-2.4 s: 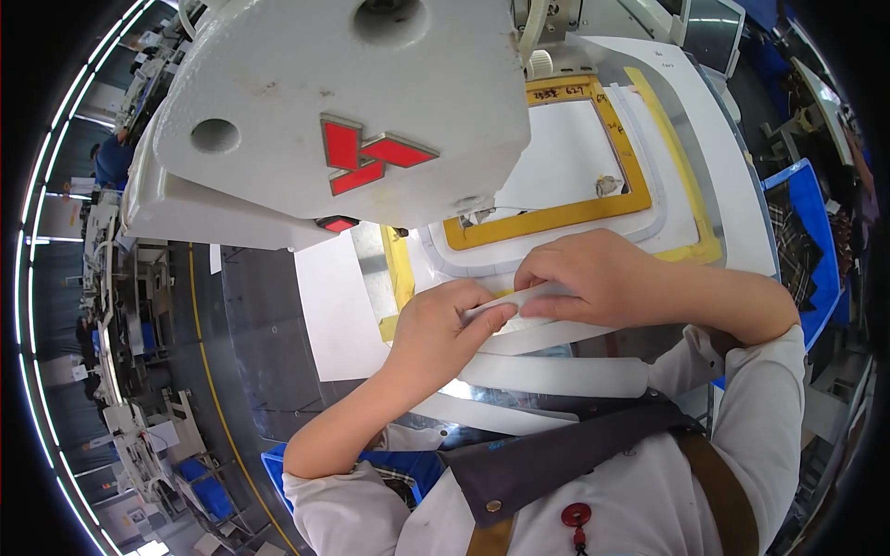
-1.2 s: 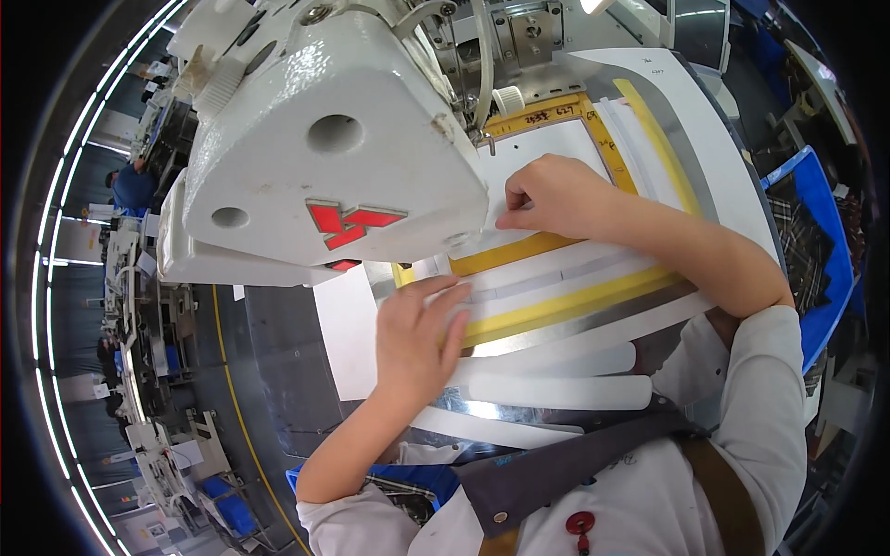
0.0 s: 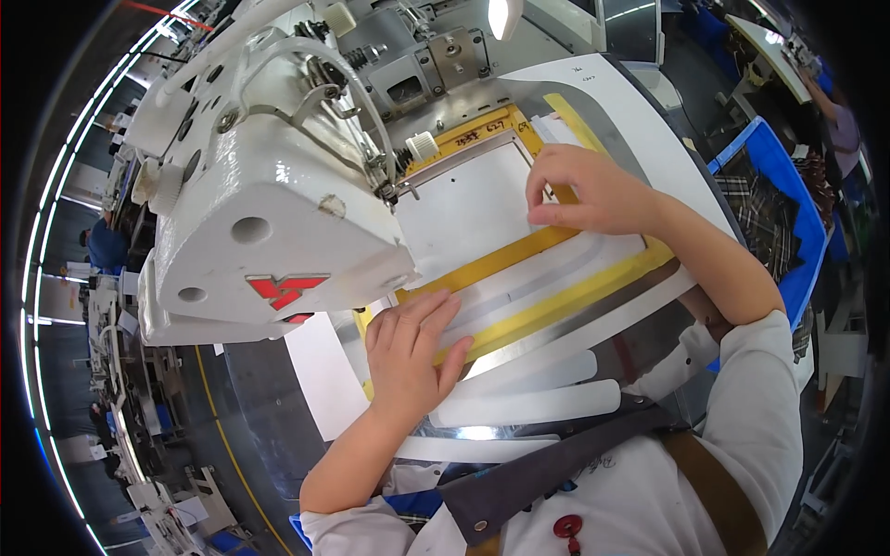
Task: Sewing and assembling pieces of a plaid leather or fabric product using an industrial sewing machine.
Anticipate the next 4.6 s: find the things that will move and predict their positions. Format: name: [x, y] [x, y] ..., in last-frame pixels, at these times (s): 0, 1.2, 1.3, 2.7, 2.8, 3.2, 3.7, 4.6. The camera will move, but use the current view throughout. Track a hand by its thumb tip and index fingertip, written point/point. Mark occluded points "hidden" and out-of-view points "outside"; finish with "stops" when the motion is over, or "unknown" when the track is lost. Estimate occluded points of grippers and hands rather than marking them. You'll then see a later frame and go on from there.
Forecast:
large plaid fabric panel: hidden hidden hidden [362, 408] [352, 394] [374, 369] [453, 302] [484, 230]
left hand: [459, 337]/[449, 298] [324, 459]/[327, 460] [337, 453]/[341, 453] [340, 335]/[334, 312] [331, 306]/[325, 283] [339, 274]/[328, 252] [343, 287]/[342, 264] [347, 291]/[345, 277]
right hand: [535, 214]/[547, 200] [579, 408]/[529, 413] [598, 382]/[554, 399] [448, 354]/[410, 360] [426, 368]/[390, 375] [439, 355]/[403, 347] [551, 306]/[525, 284] [521, 109]/[520, 100]

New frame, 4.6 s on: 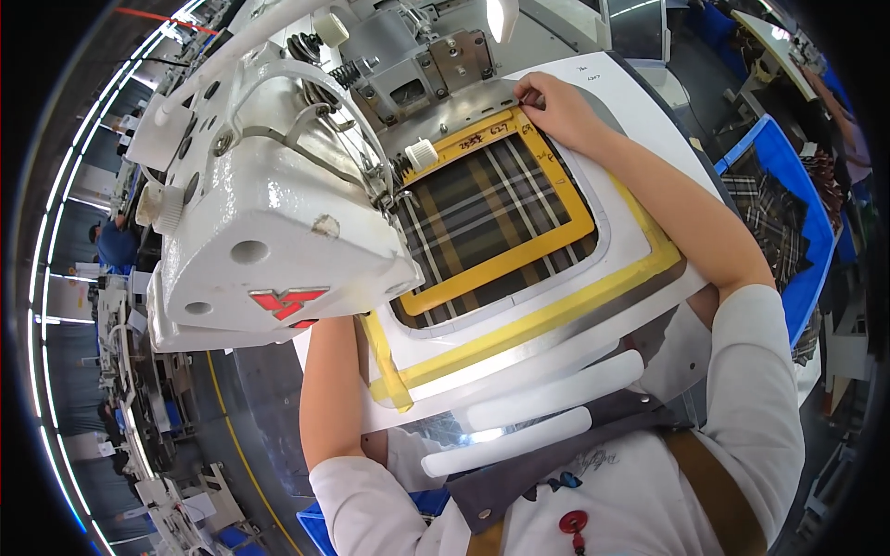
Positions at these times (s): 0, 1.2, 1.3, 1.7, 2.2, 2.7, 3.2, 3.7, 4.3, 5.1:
plaid pocket piece with BIMBA Y LOLA label: hidden hidden hidden hidden hidden hidden [724, 248] [724, 248] [572, 299] [532, 208]
left hand: [353, 291]/[351, 278] [457, 364]/[451, 331] [458, 362]/[451, 330] [453, 363]/[449, 328] [452, 366]/[449, 333] [450, 369]/[444, 340] [494, 427]/[512, 393] [456, 415]/[476, 392] [572, 306]/[574, 296] [430, 356]/[441, 344]
right hand: [521, 108]/[520, 99] [580, 307]/[574, 276] [581, 306]/[575, 276] [578, 306]/[574, 269] [584, 315]/[581, 273] [588, 317]/[579, 275] [649, 294]/[648, 269] [756, 229]/[761, 229] [615, 349]/[615, 331] [543, 159]/[552, 154]

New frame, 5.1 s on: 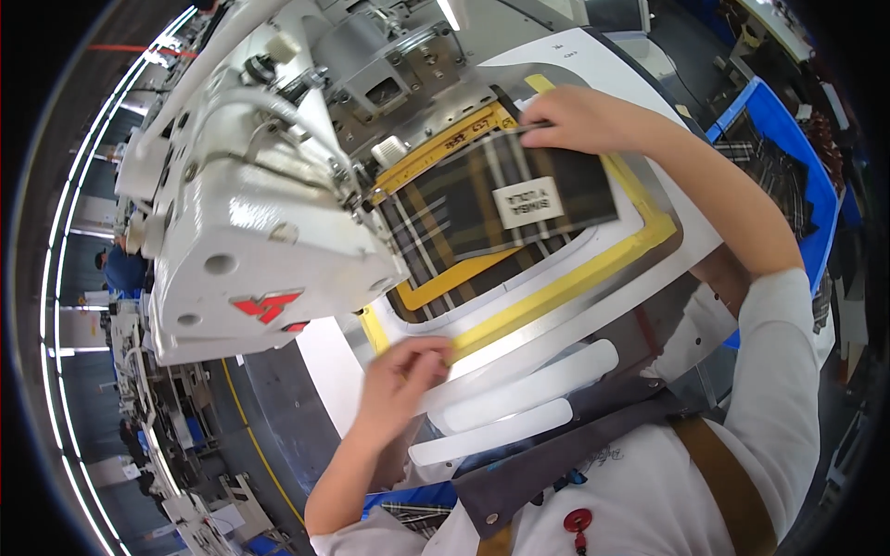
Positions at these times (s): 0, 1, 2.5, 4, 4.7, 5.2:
large plaid fabric panel: [452, 236] [452, 236] [452, 236] [452, 236] [508, 296] [513, 290]
plaid pocket piece with BIMBA Y LOLA label: [526, 192] [472, 200] [502, 189] [498, 228] [514, 281] [524, 279]
yellow sewing template frame: [466, 206] [466, 206] [466, 206] [466, 206] [498, 283] [509, 277]
left hand: [431, 350]/[442, 338] [390, 245]/[388, 220] [391, 236]/[386, 199] [391, 261]/[400, 238] [395, 290]/[385, 278] [473, 356]/[467, 318]
right hand: [527, 143]/[537, 136] [455, 311]/[431, 291] [474, 291]/[448, 272] [449, 258]/[432, 234] [479, 308]/[453, 285] [574, 263]/[560, 217]

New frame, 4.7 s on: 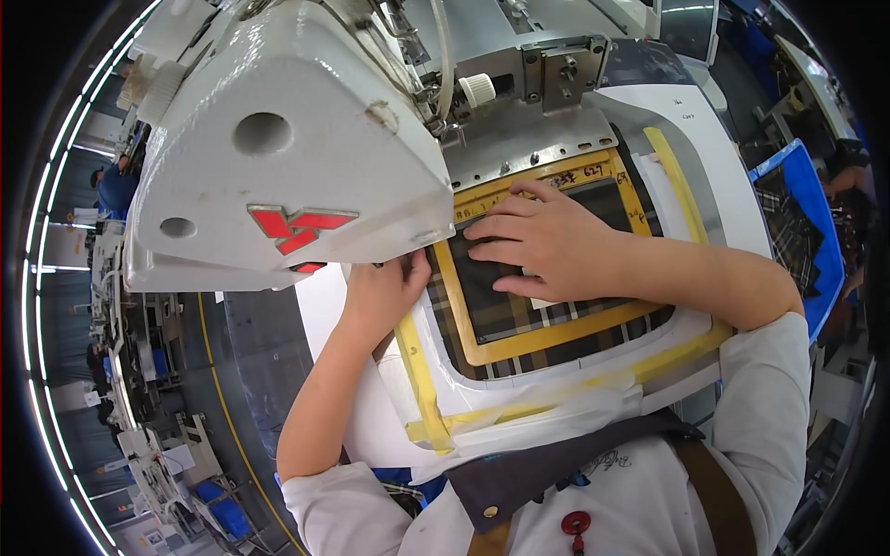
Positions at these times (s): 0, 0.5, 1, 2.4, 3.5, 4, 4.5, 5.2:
large plaid fabric panel: [542, 278] [551, 272] [550, 268] [552, 270] [477, 302] [472, 295] [459, 300] [456, 305]
plaid pocket piece with BIMBA Y LOLA label: [535, 267] [550, 263] [545, 260] [546, 262] [475, 290] [464, 289] [450, 292] [451, 291]
yellow sewing template frame: [540, 261] [552, 257] [551, 253] [550, 255] [476, 285] [473, 278] [459, 286] [457, 291]
white translucent strip: [535, 417] [535, 417] [535, 417] [549, 347] [513, 369] stops
left hand: [415, 248]/[407, 233] [487, 334]/[491, 293] [505, 309]/[507, 256] [535, 408]/[550, 346] [493, 321]/[501, 274] [498, 304]/[502, 261] [492, 316]/[497, 271] [503, 442]/[525, 404]
right hand: [503, 285]/[482, 254] [607, 261]/[604, 213] [614, 262]/[606, 216] [624, 256]/[616, 212] [534, 290]/[527, 245] [532, 297]/[516, 259] [556, 347]/[541, 326] [564, 338]/[549, 315]

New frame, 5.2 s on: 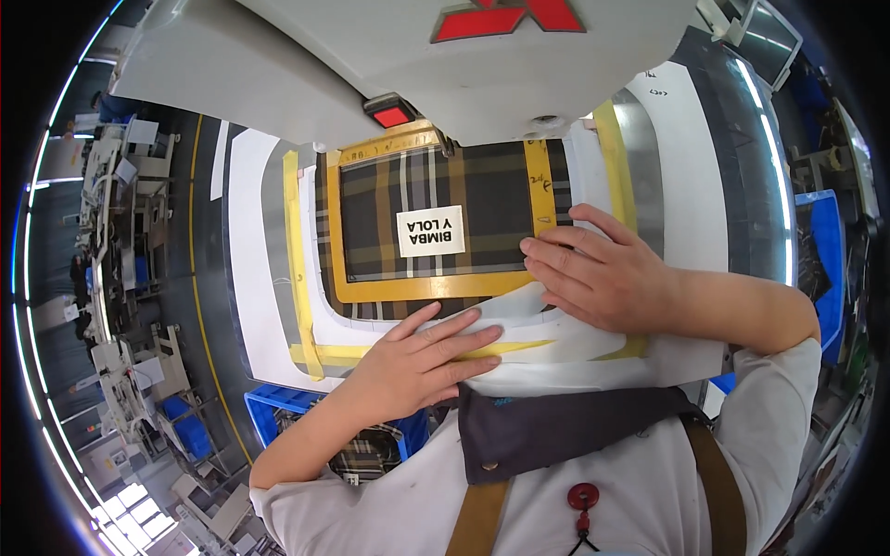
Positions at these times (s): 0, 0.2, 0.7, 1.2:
large plaid fabric panel: [434, 229] [430, 227] [426, 218] [427, 246]
left hand: [460, 397]/[493, 360] [457, 397]/[491, 355] [466, 383]/[495, 338] [478, 373]/[509, 336]
right hand: [551, 295]/[539, 265] [548, 293]/[537, 262] [542, 282]/[526, 252] [544, 280]/[530, 252]

